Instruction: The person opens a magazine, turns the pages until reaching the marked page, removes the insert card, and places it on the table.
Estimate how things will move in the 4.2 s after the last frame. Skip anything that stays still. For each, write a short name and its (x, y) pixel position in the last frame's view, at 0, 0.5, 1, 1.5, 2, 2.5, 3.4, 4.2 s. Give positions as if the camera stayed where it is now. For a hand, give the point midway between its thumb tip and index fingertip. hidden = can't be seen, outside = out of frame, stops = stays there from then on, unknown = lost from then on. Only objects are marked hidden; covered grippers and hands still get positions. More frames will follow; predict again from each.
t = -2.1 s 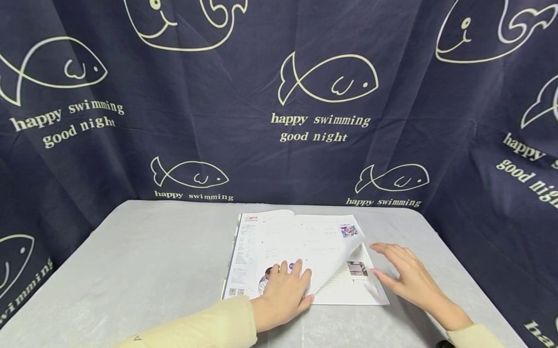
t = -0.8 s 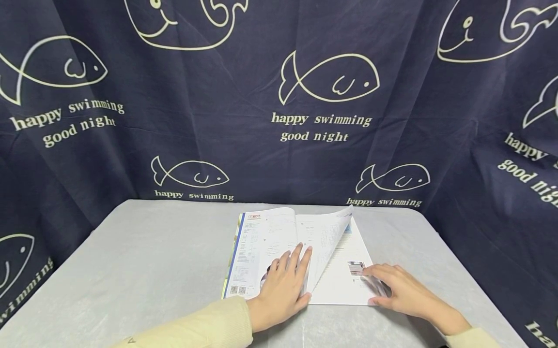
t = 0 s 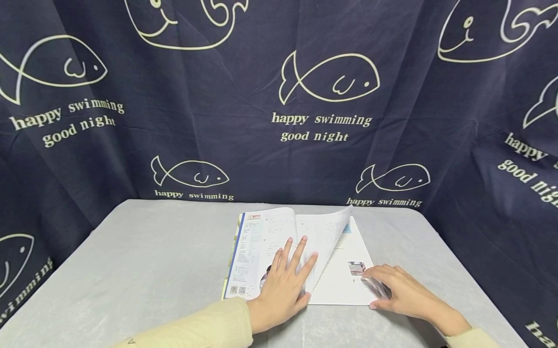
left hand: (319, 276) (319, 278) (320, 282) (318, 282) (316, 283) (319, 286) (315, 288) (314, 289)

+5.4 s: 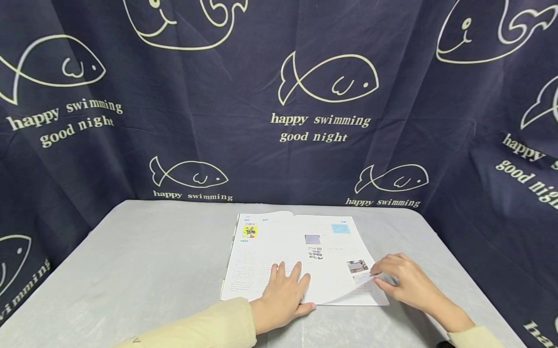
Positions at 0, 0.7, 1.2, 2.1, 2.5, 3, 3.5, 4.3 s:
left hand: (318, 292) (318, 292) (316, 290) (319, 281) stops
right hand: (378, 279) (377, 275) (379, 267) (375, 274) (373, 284) (372, 291) stops

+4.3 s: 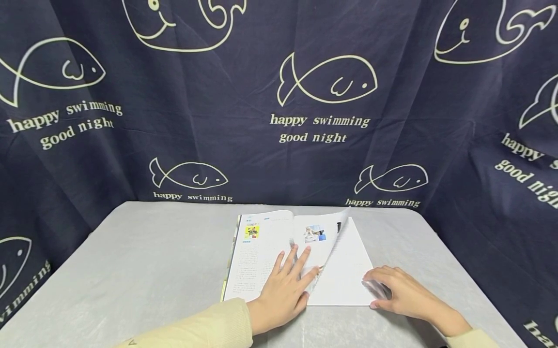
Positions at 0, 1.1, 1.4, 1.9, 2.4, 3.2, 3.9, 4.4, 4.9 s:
left hand: (319, 281) (319, 283) (320, 286) (318, 285) (315, 287) (314, 290) (315, 292) stops
right hand: (374, 295) (377, 296) (378, 296) (381, 298) (381, 298) (380, 298) (380, 295) (378, 288) (379, 280)

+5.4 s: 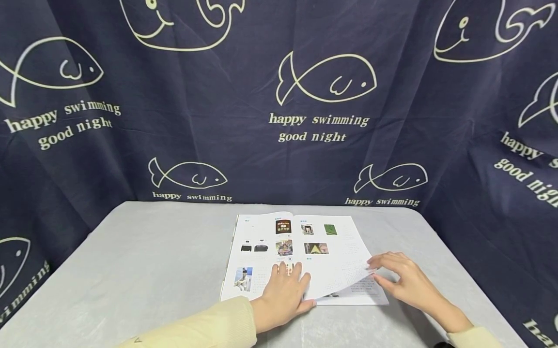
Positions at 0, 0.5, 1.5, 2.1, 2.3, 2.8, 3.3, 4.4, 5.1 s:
left hand: (316, 292) (314, 288) (316, 278) (320, 277) (319, 279) (318, 280) (318, 282) (315, 284) (318, 289)
right hand: (378, 274) (378, 262) (372, 289) (372, 292) (372, 293) (372, 293) (374, 295) stops

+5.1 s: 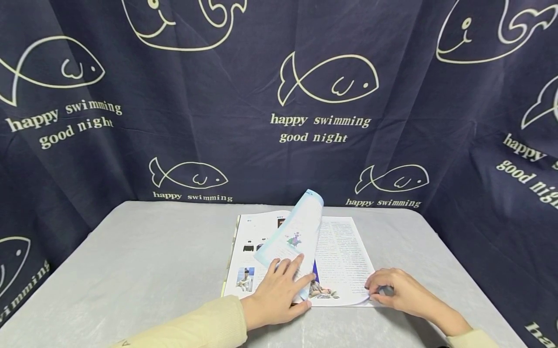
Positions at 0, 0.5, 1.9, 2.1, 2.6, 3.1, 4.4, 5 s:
right hand: (378, 300) (378, 300) (377, 290) (378, 285) (376, 277) (375, 273) (375, 264) (369, 282)

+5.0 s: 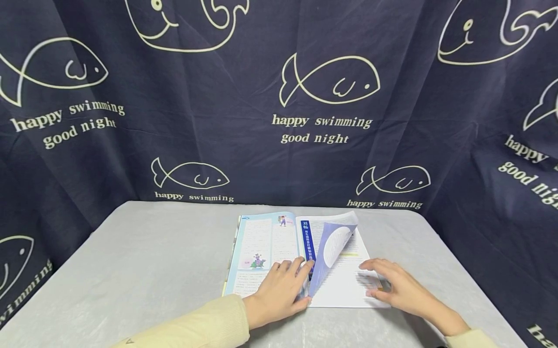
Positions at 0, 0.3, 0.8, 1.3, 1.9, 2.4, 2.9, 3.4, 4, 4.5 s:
right hand: (370, 283) (370, 289) (371, 295) (371, 297) (371, 297) (372, 299) stops

